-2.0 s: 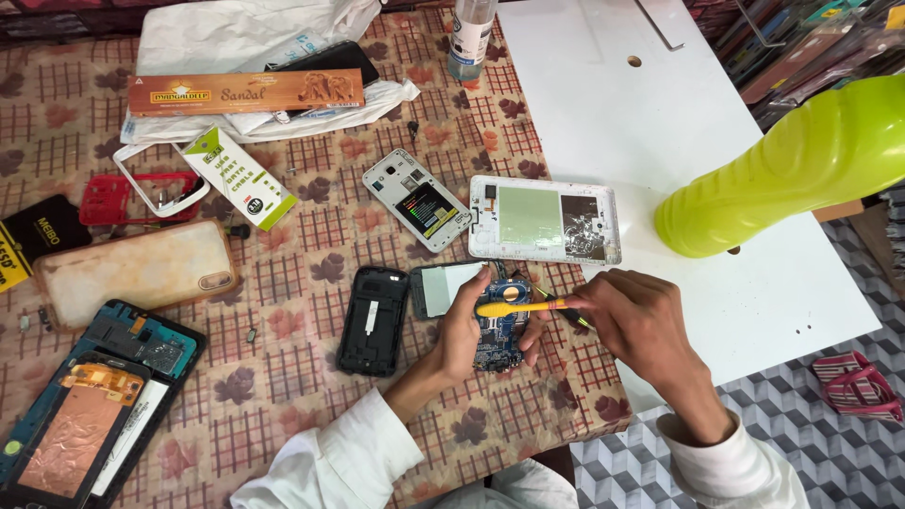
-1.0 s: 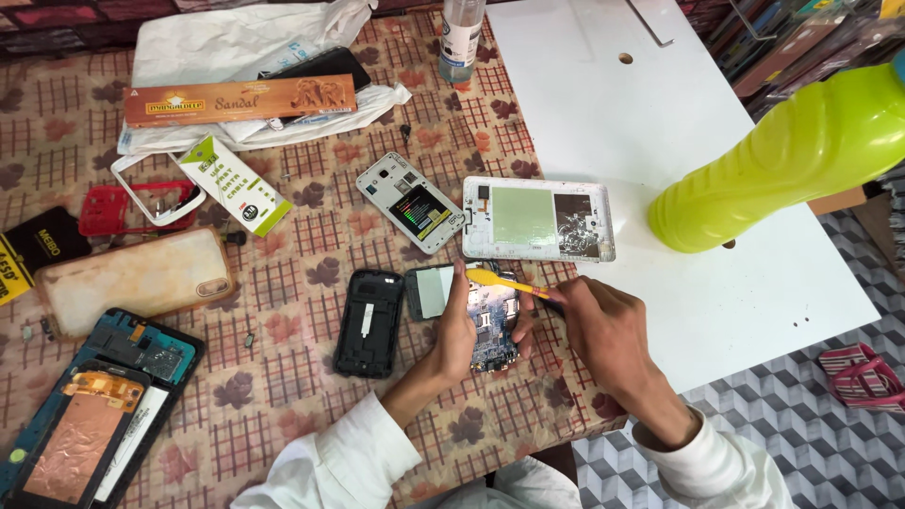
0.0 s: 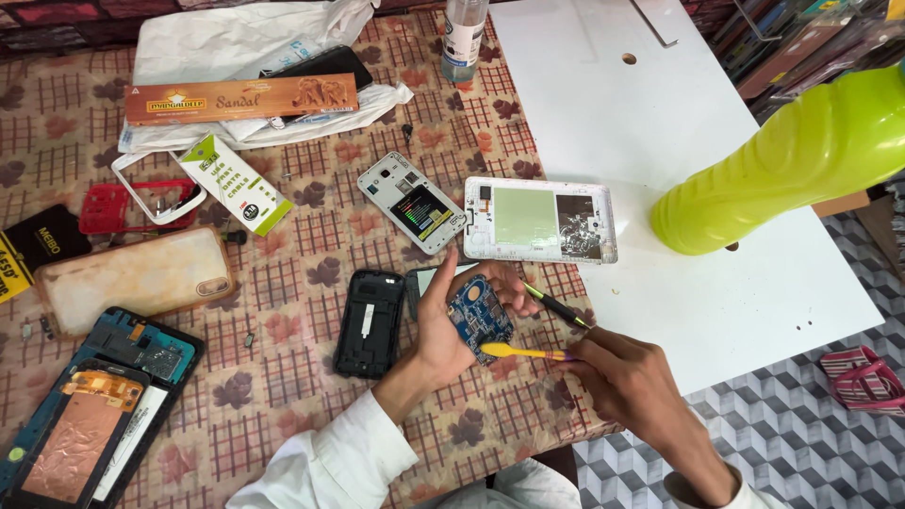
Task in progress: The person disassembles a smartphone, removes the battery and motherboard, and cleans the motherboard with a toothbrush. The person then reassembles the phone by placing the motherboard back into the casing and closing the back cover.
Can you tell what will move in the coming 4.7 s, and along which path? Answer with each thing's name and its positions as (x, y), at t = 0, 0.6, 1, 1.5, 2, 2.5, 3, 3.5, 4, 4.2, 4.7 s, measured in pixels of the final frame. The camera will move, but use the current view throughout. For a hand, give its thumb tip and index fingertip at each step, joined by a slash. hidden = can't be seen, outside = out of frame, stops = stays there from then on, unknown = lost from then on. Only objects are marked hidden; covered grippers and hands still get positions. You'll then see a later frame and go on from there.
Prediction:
yellow and purple toothbrush: (557, 355) (563, 336) (548, 339) (524, 349) (659, 310) (653, 288) stops
blue phone motherboard: (479, 318) (473, 323) (473, 323) (470, 324) (481, 338) (487, 356) (477, 392) (473, 421) (485, 399) (482, 388) (481, 389)
black phone casing frame: (369, 324) (369, 324) (369, 324) (369, 324) (369, 324) (369, 324) (369, 324) (369, 324) (369, 324) (370, 318) (417, 330)
left hand: (446, 247)/(512, 292) (469, 288)/(500, 308) (468, 291)/(504, 314) (468, 289)/(504, 315) (467, 299)/(514, 325) (478, 318)/(509, 331) (501, 341)/(524, 311) (502, 346)/(530, 285) (407, 353)/(392, 261) (390, 357)/(354, 252) (409, 393)/(427, 305)
right hand: (571, 367)/(574, 350) (583, 348)/(578, 334) (575, 347)/(565, 334) (553, 356)/(549, 343) (650, 323)/(659, 308) (649, 316)/(654, 290) (533, 401)/(515, 376) (525, 426)/(513, 386) (525, 422)/(517, 373) (522, 415)/(518, 358) (519, 426)/(504, 359)

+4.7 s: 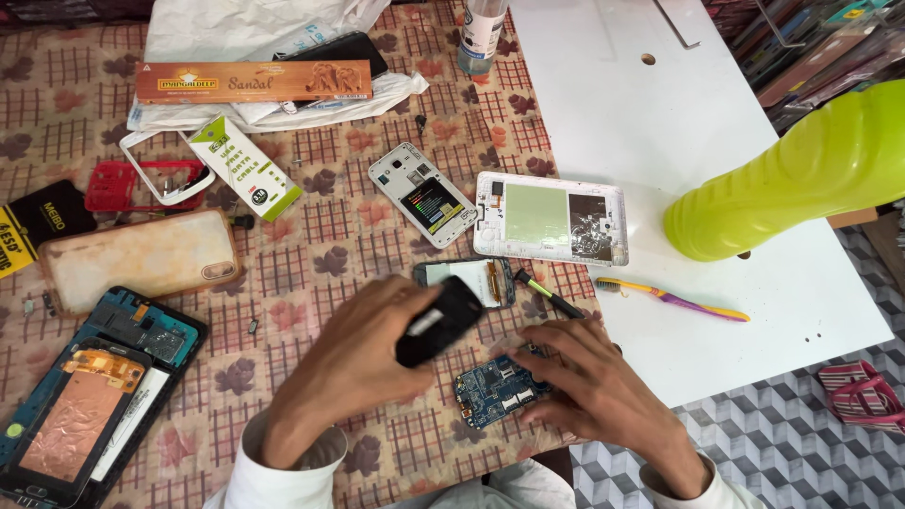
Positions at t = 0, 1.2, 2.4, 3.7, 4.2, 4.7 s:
black phone casing frame: (436, 322) (511, 331) (487, 314) (481, 337) stops
black phone back cover: hidden (514, 329) (476, 310) (473, 324) stops
left hand: (418, 385)/(438, 298) (484, 350)/(485, 333) (433, 271)/(485, 249) (425, 258)/(501, 290) (435, 259)/(516, 262) (443, 267)/(516, 275)
right hand: (525, 423)/(514, 356) (538, 349)/(550, 313) (483, 355)/(481, 299) (514, 386)/(498, 354) (484, 398)/(481, 342) (499, 387)/(485, 353)

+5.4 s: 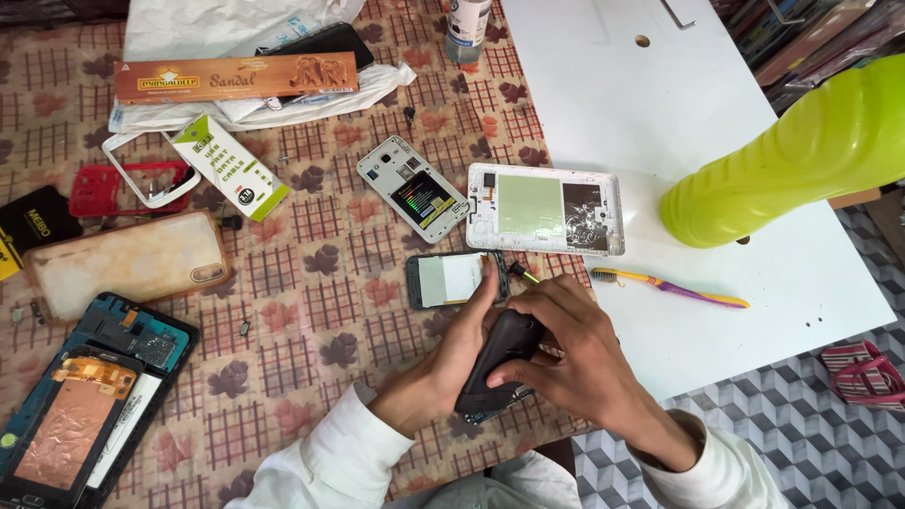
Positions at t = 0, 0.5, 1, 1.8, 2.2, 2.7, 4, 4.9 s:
black phone casing frame: (501, 362) (518, 336) (475, 304) (464, 321) (462, 326) (465, 332) (444, 308) (459, 315)
black phone back cover: (509, 346) (534, 328) (493, 312) (470, 335) (467, 338) (473, 346) (556, 337) (534, 289)
left hand: (478, 272)/(553, 316) (445, 249)/(550, 295) (412, 241)/(464, 263) (419, 239)/(471, 289) (409, 243)/(460, 288) (409, 248)/(465, 292) (421, 275)/(436, 256) (448, 283)/(460, 260)
right hand: (495, 384)/(510, 311) (537, 329)/(555, 308) (495, 353)/(527, 275) (497, 392)/(464, 337) (498, 394)/(472, 356) (505, 415)/(487, 373) (607, 336)/(599, 326) (494, 375)/(484, 323)

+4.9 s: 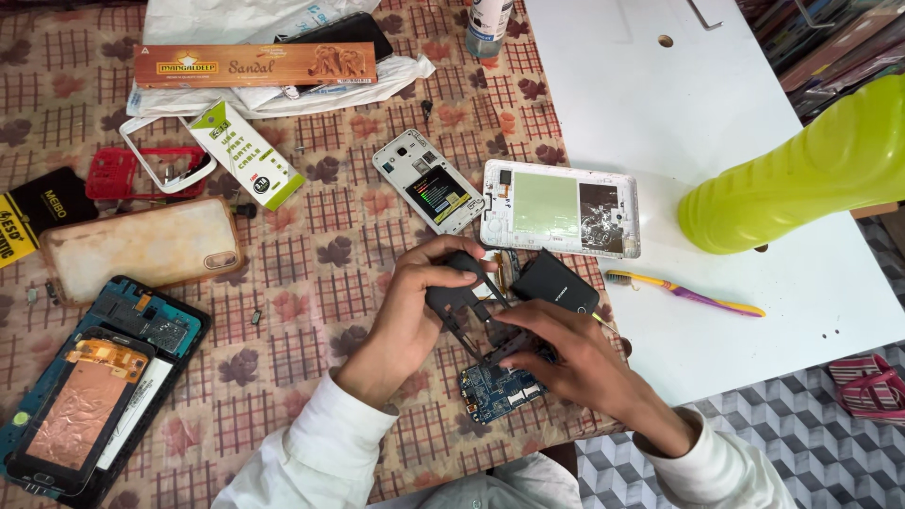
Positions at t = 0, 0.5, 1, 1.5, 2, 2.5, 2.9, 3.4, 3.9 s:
blue phone motherboard: (502, 387) (502, 387) (502, 387) (500, 389) (508, 390) (508, 388) (520, 380) (533, 372) (561, 360)
black phone casing frame: (474, 310) (507, 278) (482, 274) (448, 271) (411, 317) (414, 372) (415, 359) (439, 369) (461, 354)
left hand: (464, 277)/(478, 254) (499, 269)/(499, 249) (470, 261)/(452, 285) (457, 263)/(444, 269) (397, 330)/(400, 312) (407, 430)/(416, 378) (399, 403)/(387, 359) (407, 359)/(406, 338) (432, 391)/(439, 333)
right hand: (506, 372)/(499, 319) (561, 314)/(548, 290) (570, 325)/(580, 287) (521, 419)/(501, 361) (527, 417)/(509, 359) (526, 418)/(513, 361) (535, 406)/(529, 358) (542, 391)/(535, 350) (560, 357)/(561, 329)

